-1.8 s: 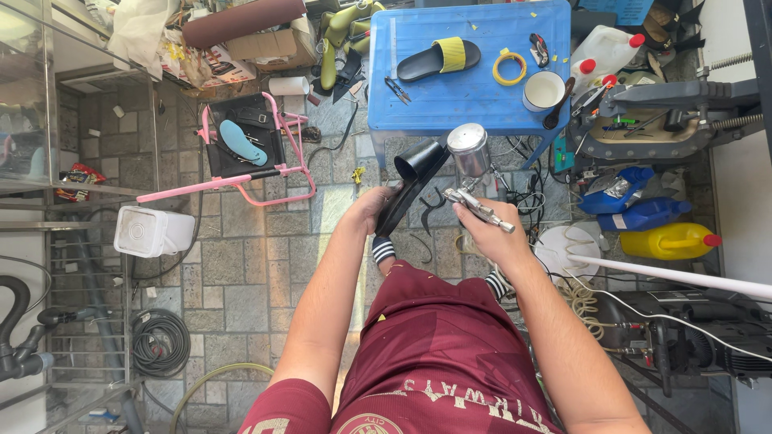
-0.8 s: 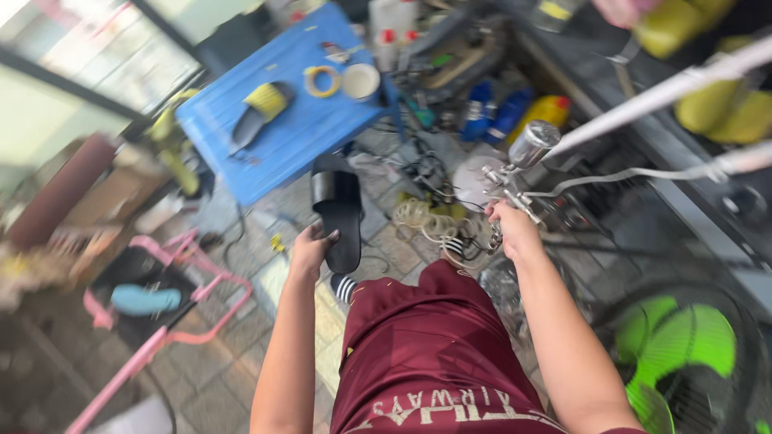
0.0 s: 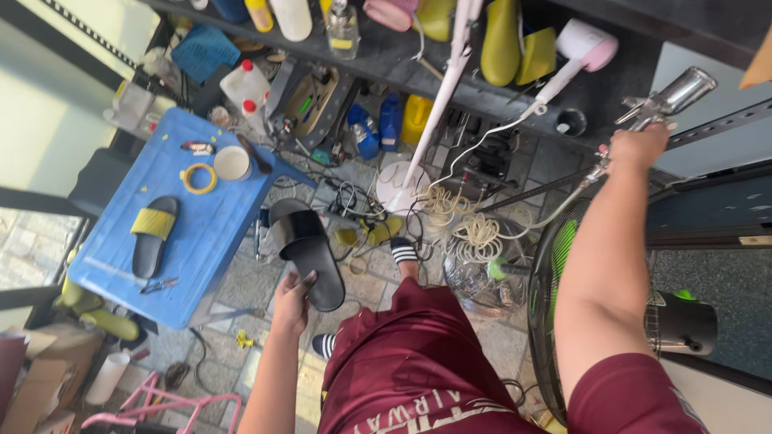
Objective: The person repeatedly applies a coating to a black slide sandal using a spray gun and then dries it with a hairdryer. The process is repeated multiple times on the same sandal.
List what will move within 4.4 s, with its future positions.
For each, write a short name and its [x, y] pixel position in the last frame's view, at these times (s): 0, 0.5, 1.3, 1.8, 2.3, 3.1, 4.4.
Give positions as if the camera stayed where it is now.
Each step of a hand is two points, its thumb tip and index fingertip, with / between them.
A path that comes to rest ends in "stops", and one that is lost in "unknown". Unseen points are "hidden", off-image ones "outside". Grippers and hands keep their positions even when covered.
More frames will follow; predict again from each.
black slide sandal: [306, 253] [303, 239] [309, 236] [277, 229] [250, 257] [227, 330] [230, 319]
metal spray gun: [651, 113] [636, 121] [664, 103] hidden hidden hidden hidden
pink and white hairdryer: [578, 54] [578, 54] [571, 9] [537, 88] [504, 164] [197, 310] [173, 373]
left hand: [314, 275]/[309, 266] [308, 265]/[303, 255] [316, 259]/[301, 248] [292, 263]/[266, 256] [266, 287]/[253, 272] [227, 369]/[212, 358] [249, 352]/[227, 348]
right hand: [616, 132]/[639, 117] [599, 142]/[627, 138] [532, 94]/[558, 78] unknown

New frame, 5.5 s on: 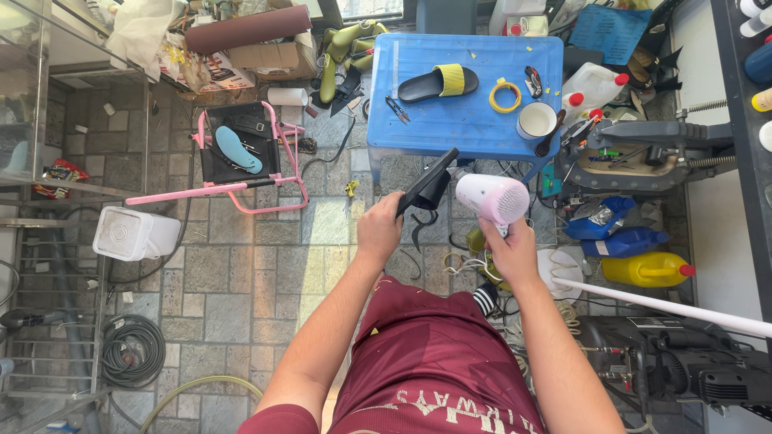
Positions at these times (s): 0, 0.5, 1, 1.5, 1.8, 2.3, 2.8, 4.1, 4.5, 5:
black slide sandal: [427, 184] [428, 187] [416, 184] [418, 189] [417, 192] stops
pink and white hairdryer: [492, 203] [474, 199] [500, 203] [483, 197] [484, 195] [480, 199] [491, 196] [474, 190] [471, 188] [477, 184]
left hand: [400, 215]/[401, 194] [400, 216]/[403, 194] [396, 212]/[390, 192] [400, 215]/[394, 194] [399, 217]/[394, 195] [397, 218]/[395, 198] [399, 216]/[395, 198] [399, 215]/[383, 204] stops
right hand: [484, 221]/[489, 214] [468, 219]/[473, 209] [487, 222]/[499, 197] [478, 219]/[483, 209] [479, 214]/[480, 205] [474, 220]/[476, 211] [483, 220]/[487, 213] [469, 215]/[471, 208] [469, 215]/[469, 206] [469, 211]/[479, 192]

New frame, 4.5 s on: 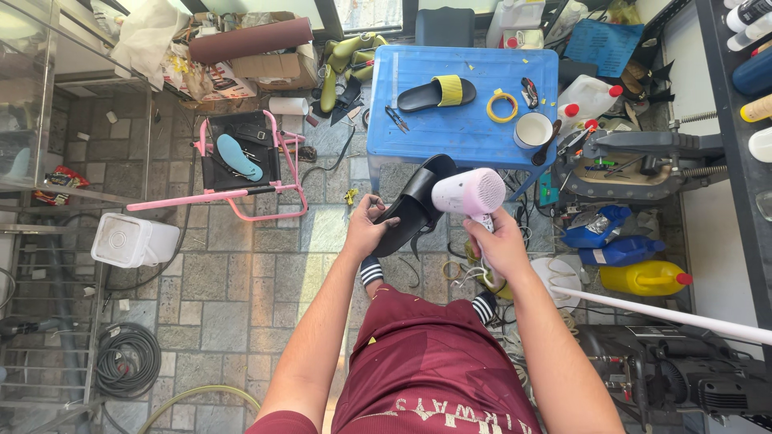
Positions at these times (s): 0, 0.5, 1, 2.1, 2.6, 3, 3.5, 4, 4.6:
pink and white hairdryer: [469, 197] [475, 192] [470, 189] [475, 186] [484, 191] [467, 203] [479, 193] [489, 192] [464, 210]
left hand: [398, 221]/[383, 208] [397, 220]/[381, 208] [397, 221]/[381, 208] [397, 222]/[379, 209] [394, 223]/[393, 205] [402, 232]/[397, 212] [400, 231]/[400, 214] [396, 224]/[403, 216] [391, 221]/[398, 220]
right hand: [467, 223]/[468, 213] [468, 219]/[477, 200] [466, 216]/[474, 198] [470, 215]/[474, 204] [482, 219]/[486, 202] [472, 227]/[474, 206] [481, 219]/[489, 195] [486, 220]/[496, 195] [468, 234]/[471, 207]

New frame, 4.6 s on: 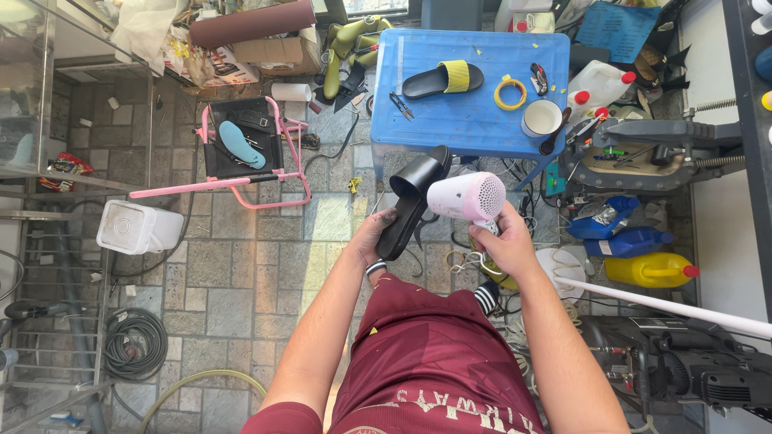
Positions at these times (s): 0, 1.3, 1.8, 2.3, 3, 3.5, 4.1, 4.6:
black slide sandal: [413, 200] [420, 197] [418, 189] [420, 197] [428, 212] [422, 210] stops
pink and white hairdryer: [468, 201] [484, 205] [483, 198] [485, 197] [495, 192] [480, 200] [487, 198] [484, 209]
left hand: [393, 212]/[400, 210] [416, 228]/[398, 206] [411, 224]/[398, 208] [416, 226]/[399, 207] [415, 228]/[413, 209] [406, 226]/[413, 222] [405, 224]/[412, 222] [401, 223]/[407, 223]
right hand: [472, 226]/[476, 198] [480, 228]/[478, 221] [476, 224]/[478, 215] [482, 227]/[480, 216] [495, 223]/[497, 209] [483, 229]/[484, 210] [491, 231]/[491, 212] [490, 233]/[490, 214]

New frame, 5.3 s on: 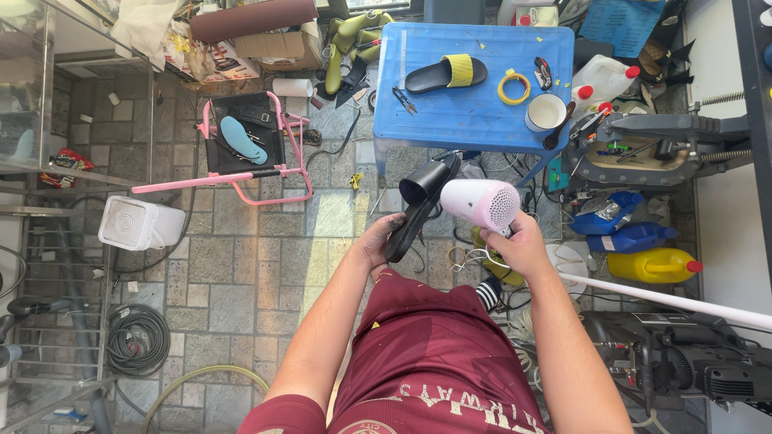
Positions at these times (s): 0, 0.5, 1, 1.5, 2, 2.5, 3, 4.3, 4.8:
black slide sandal: [420, 204] [423, 204] [424, 204] [423, 205] [430, 206] [430, 200] [430, 179] [433, 181] [437, 184]
pink and white hairdryer: [481, 207] [492, 193] [498, 204] [501, 195] [497, 188] [506, 185] [473, 198] [477, 194] [481, 200]
left hand: [401, 217]/[412, 217] [407, 219]/[418, 215] [405, 218]/[417, 214] [405, 219]/[416, 211] [416, 213]/[421, 211] [424, 220]/[411, 198] [412, 218]/[412, 189] stops
right hand: [484, 231]/[485, 211] [490, 225]/[492, 210] [496, 229]/[495, 214] [495, 227]/[496, 216] [495, 213]/[499, 198] [499, 211]/[499, 200] [478, 223]/[479, 205] [477, 220]/[481, 201] [484, 225]/[486, 209]

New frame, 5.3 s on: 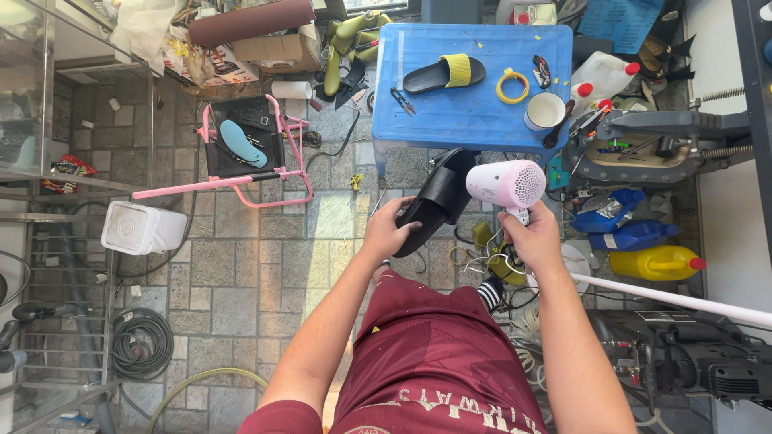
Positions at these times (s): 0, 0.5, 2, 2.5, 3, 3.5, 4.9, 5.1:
black slide sandal: [437, 200] [431, 195] [428, 195] [426, 196] [427, 199] [418, 199] stops
pink and white hairdryer: [507, 188] [487, 197] [503, 190] [480, 205] [495, 191] [474, 198] [472, 207] [487, 188]
left hand: [420, 225]/[414, 197] [415, 220]/[410, 195] [410, 213]/[407, 198] [409, 211]/[410, 201] [408, 215]/[415, 214] [401, 213]/[412, 213] stops
right hand: [501, 215]/[504, 203] [488, 221]/[491, 205] [493, 217]/[497, 206] [486, 223]/[489, 209] [488, 216]/[490, 207] [476, 224]/[477, 209] [477, 229]/[477, 212] [483, 217]/[485, 203]

